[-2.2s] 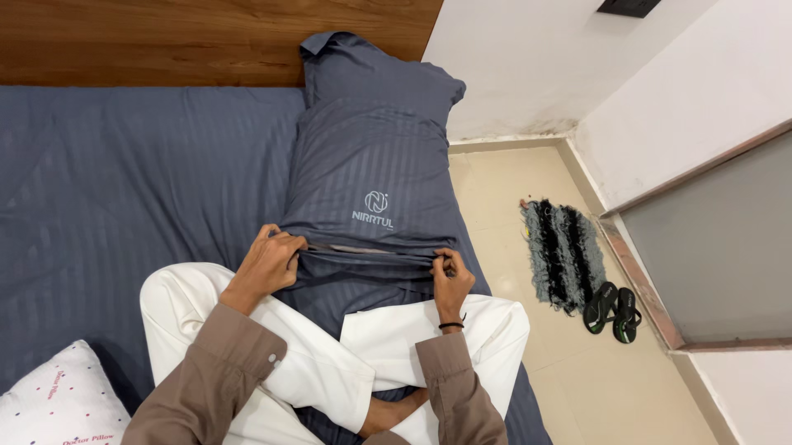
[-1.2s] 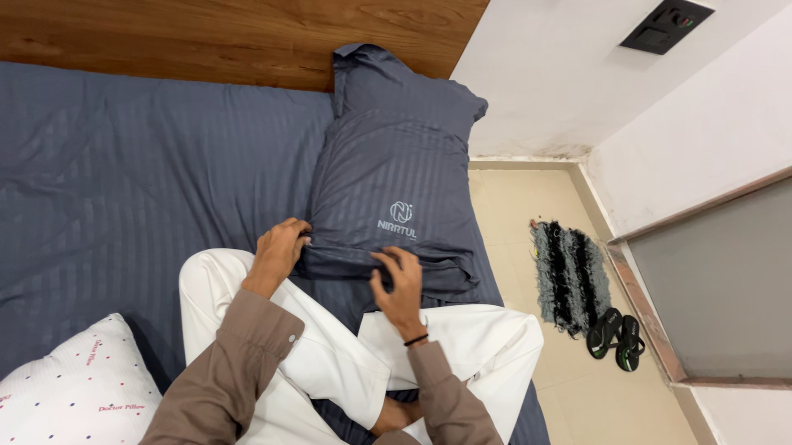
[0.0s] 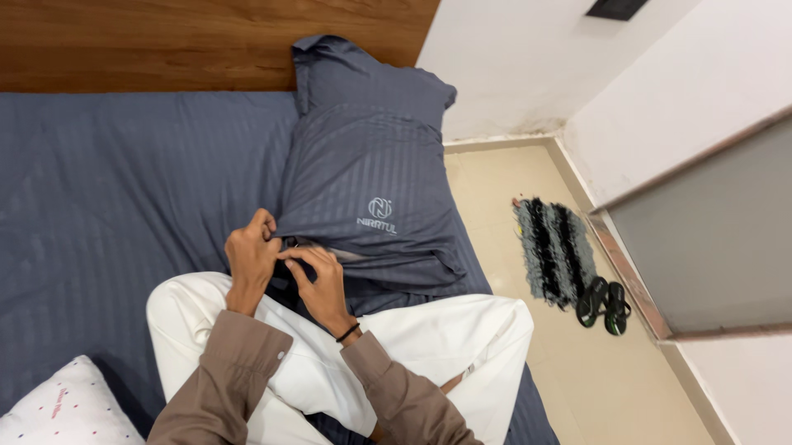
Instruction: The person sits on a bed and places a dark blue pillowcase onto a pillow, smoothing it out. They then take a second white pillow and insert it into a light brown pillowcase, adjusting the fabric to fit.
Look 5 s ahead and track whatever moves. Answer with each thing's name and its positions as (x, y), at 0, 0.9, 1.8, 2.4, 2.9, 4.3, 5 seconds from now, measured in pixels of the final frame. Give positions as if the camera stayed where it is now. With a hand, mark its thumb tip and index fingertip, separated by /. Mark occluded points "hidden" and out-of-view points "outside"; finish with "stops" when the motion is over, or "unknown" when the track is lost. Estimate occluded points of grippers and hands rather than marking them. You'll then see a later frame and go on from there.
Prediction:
pillow in dark blue pillowcase: (370, 167) (375, 165) (382, 166) (383, 167) (391, 150) (366, 156) (376, 167)
left hand: (272, 237)/(270, 226) (296, 242)/(304, 222) (290, 246)/(291, 211) (298, 241)/(297, 227) (260, 186)/(262, 179) (247, 245)/(256, 236) (278, 272)/(283, 248)
right hand: (291, 262)/(285, 255) (331, 236)/(333, 232) (456, 261)/(459, 243) (464, 257)/(464, 248) (508, 239)/(505, 234) (448, 255)/(448, 245) (479, 277)/(475, 274)

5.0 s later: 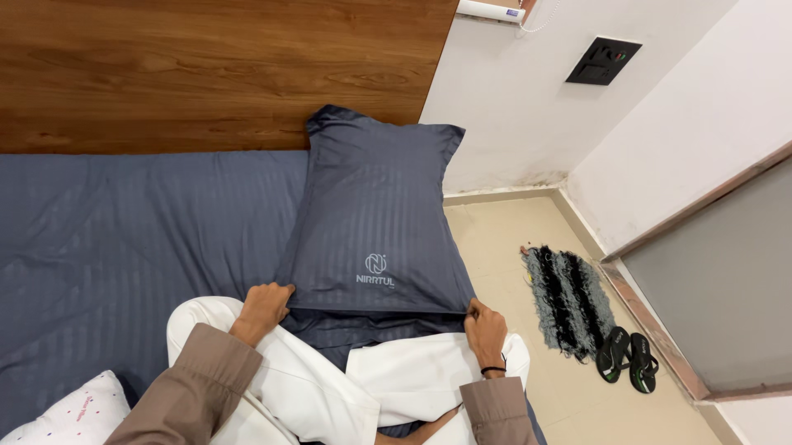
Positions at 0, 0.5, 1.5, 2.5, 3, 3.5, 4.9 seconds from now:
left hand: (285, 308)/(290, 286) (287, 324)/(292, 310) (391, 239)/(381, 207) (356, 300)/(356, 293) (349, 292)/(354, 289) (353, 306)/(353, 300) (307, 279)/(301, 277)
right hand: (474, 315)/(470, 313) (476, 327)/(470, 317) (392, 244)/(409, 217) (407, 305)/(408, 297) (416, 300)/(415, 295) (417, 303)/(415, 294) (427, 289)/(431, 289)

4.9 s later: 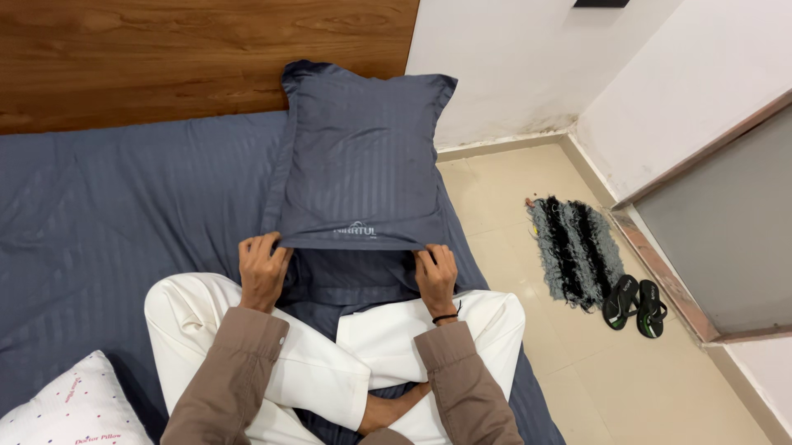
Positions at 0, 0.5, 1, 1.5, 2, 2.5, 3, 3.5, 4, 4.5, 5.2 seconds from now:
pillow in dark blue pillowcase: (361, 167) (364, 172) (359, 173) (367, 210) (361, 200) (370, 205) (369, 207) (353, 179) (360, 190) (350, 202) (345, 200)
left hand: (291, 246)/(284, 245) (278, 256)/(275, 244) (241, 245)/(250, 239) (265, 316)/(283, 301) (371, 201)/(379, 171) (396, 213)/(393, 181) (343, 208)/(313, 203) (333, 249)/(333, 236) (258, 196)/(241, 201) (230, 260)/(215, 228) (252, 183)/(260, 145)
right hand: (418, 250)/(421, 250) (456, 272)/(453, 255) (478, 276)/(469, 265) (477, 322)/(465, 315) (414, 198)/(416, 169) (394, 220)/(408, 192) (417, 216)/(446, 206) (476, 218)/(479, 203) (480, 226)/(479, 233) (470, 230)/(473, 236) (462, 199)/(477, 174)

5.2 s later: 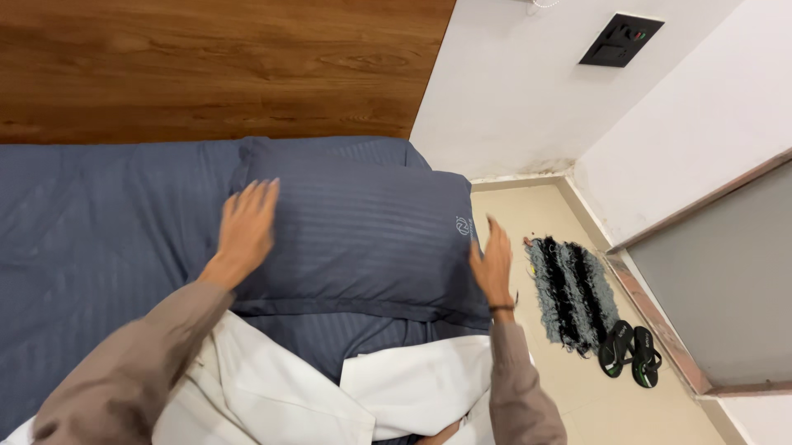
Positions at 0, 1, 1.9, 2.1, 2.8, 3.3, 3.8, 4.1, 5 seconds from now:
left hand: (261, 217)/(273, 178) (367, 207)/(350, 171) (314, 207)/(294, 174) (309, 215)/(288, 182) (306, 216)/(282, 183) (291, 235)/(268, 201) (290, 235)/(266, 201) (329, 292)/(332, 281) (365, 319)/(369, 302)
right hand: (475, 242)/(491, 216) (387, 221)/(409, 192) (396, 236)/(417, 202) (401, 243)/(417, 209) (405, 245)/(422, 213) (422, 278)/(435, 247) (421, 273)/(435, 243) (410, 305)/(424, 269) (397, 310)/(395, 307)

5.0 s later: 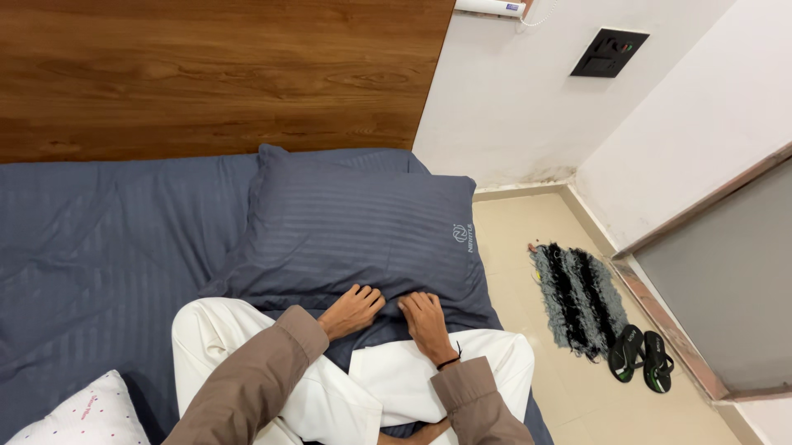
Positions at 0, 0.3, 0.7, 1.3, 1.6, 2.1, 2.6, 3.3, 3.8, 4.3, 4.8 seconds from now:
pillow in dark blue pillowcase: (361, 240) (362, 239) (358, 236) (361, 257) (359, 253) (359, 260) (357, 263) (362, 256) (363, 264) (360, 256) (362, 257)
left hand: (374, 315)/(378, 299) (370, 306)/(373, 301) (290, 301)/(300, 290) (235, 298)/(239, 287) (344, 233)/(352, 208) (389, 217)/(380, 195) (350, 209)/(329, 188) (337, 210)/(318, 186) (329, 212)/(310, 190) (329, 217)/(321, 190) (392, 235)/(388, 206)
right hand: (403, 304)/(402, 301) (391, 316)/(399, 294) (459, 305)/(454, 299) (457, 351)/(449, 344) (425, 263)/(422, 252) (392, 228)/(399, 203) (418, 221)/(421, 215) (424, 225)/(437, 207) (429, 229)/(444, 212) (424, 229)/(440, 208) (403, 245)/(416, 218)

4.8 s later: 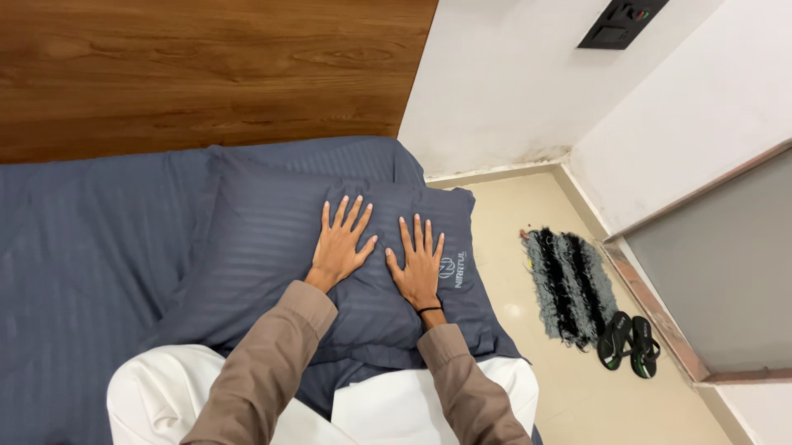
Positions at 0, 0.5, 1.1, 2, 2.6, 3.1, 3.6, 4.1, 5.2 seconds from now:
left hand: (374, 238)/(369, 204) (314, 235)/(291, 194) (312, 245)/(287, 205) (337, 209)/(320, 182) (335, 212)/(319, 183) (321, 215)/(304, 183) (288, 186)/(266, 171) (264, 225)/(246, 195) (375, 233)/(374, 204)
right hand: (387, 250)/(402, 218) (387, 252)/(404, 219) (438, 154)/(475, 122) (369, 227)/(387, 195) (390, 235)/(414, 203) (392, 234)/(414, 203) (394, 234)/(415, 205) (406, 253)/(423, 220) (367, 263)/(381, 225)

